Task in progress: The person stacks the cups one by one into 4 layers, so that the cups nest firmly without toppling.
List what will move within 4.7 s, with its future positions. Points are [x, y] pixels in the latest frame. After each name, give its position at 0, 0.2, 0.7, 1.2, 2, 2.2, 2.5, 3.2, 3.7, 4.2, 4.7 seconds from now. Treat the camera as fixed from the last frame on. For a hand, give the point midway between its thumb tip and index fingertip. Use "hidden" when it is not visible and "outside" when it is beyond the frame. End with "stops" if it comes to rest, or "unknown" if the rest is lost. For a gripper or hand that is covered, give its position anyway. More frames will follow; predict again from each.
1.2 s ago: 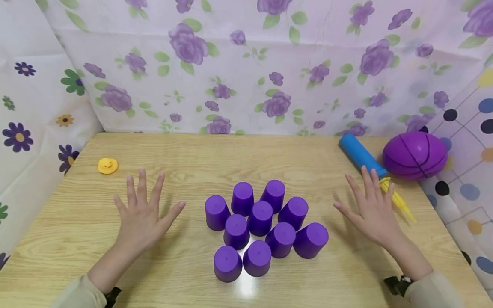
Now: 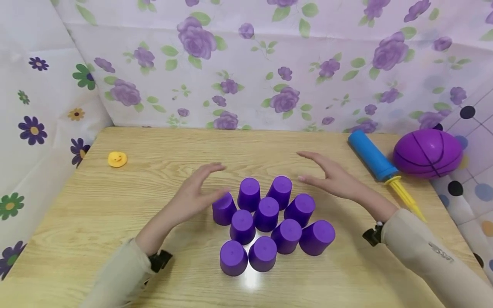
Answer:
purple plastic cup: [249, 194] [249, 194] [248, 194] [246, 187] [230, 160] stops
purple plastic cup: [280, 192] [280, 192] [279, 191] [278, 191] [278, 191] [278, 191] [279, 191] [281, 185] [272, 164] [255, 162] [252, 158]
left hand: [224, 178] [244, 182] [250, 185] [248, 178] [230, 150] [230, 150] [230, 149] [229, 185] [230, 197] [229, 203] [228, 204]
right hand: [294, 165] [278, 175] [274, 188] [274, 187] [275, 187] [275, 187] [275, 186] [278, 179] [271, 155] [253, 153] [249, 151]

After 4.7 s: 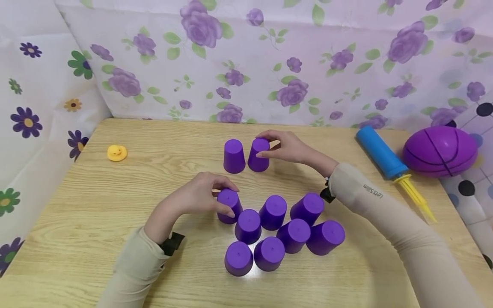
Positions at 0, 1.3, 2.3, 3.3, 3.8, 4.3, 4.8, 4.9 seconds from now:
purple plastic cup: [229, 206] [230, 206] [245, 186] [286, 154] [286, 157] [282, 159] stops
left hand: [233, 203] [233, 199] [244, 178] [289, 148] [289, 151] [285, 153] stops
right hand: [254, 147] [287, 169] [308, 202] [303, 206] stops

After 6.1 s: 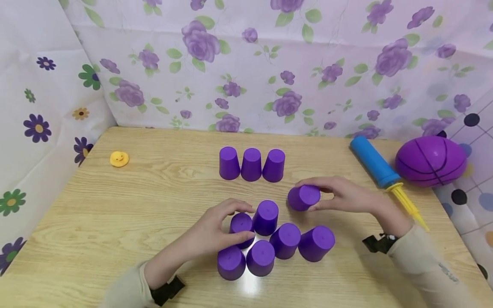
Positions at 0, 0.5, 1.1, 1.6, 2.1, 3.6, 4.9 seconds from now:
purple plastic cup: [303, 198] [307, 169] [300, 168] [298, 170] stops
left hand: [251, 221] [250, 223] [249, 225] [247, 228] [246, 227] [242, 228] [241, 228]
right hand: [298, 196] [303, 165] [294, 159] [293, 163] [292, 164] [304, 190] [312, 239]

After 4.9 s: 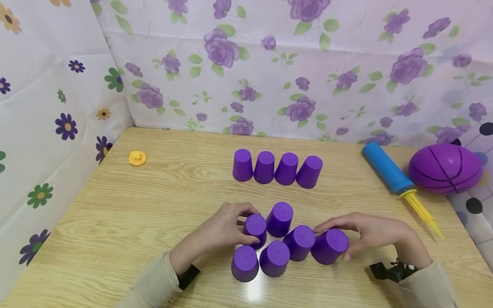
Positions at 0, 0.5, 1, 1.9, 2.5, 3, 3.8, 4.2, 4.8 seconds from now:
purple plastic cup: [255, 231] [247, 214] [234, 175] [251, 143] [256, 143] stops
purple plastic cup: [330, 246] [329, 246] [330, 246] [330, 246] [330, 246] [330, 245] [335, 230] [351, 209] [332, 169]
left hand: [257, 228] [247, 208] [233, 169] [248, 134] [255, 133] [254, 136] [235, 155] [269, 196] [284, 213]
right hand: [326, 241] [327, 243] [326, 242] [327, 242] [327, 242] [327, 242] [331, 226] [342, 204] [323, 166]

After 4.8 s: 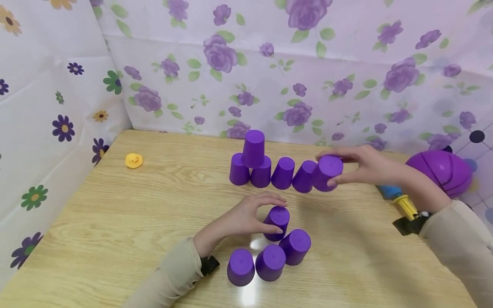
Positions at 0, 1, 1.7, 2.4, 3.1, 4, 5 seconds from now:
purple plastic cup: [327, 173] [283, 149] [277, 150] [276, 150] [281, 155] stops
purple plastic cup: [276, 223] [275, 224] [276, 225] [275, 225] [275, 225] [266, 192] [297, 128]
left hand: [280, 217] [280, 221] [279, 222] [278, 222] [278, 222] [266, 187] [296, 117]
right hand: [319, 170] [279, 142] [272, 143] [271, 144] [289, 144] [299, 205] [296, 243]

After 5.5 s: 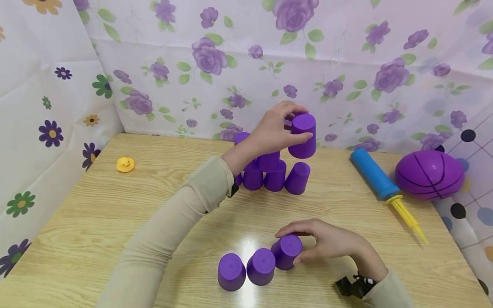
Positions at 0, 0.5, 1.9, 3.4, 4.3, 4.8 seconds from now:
purple plastic cup: [303, 136] [302, 148] [295, 154] [291, 158] stops
purple plastic cup: [287, 252] [287, 251] [287, 250] [330, 183] [304, 125] [290, 123]
left hand: [304, 125] [307, 142] [300, 144] [243, 245] [235, 263] [235, 266]
right hand: [282, 245] [283, 245] [283, 244] [324, 180] [297, 113] [284, 110]

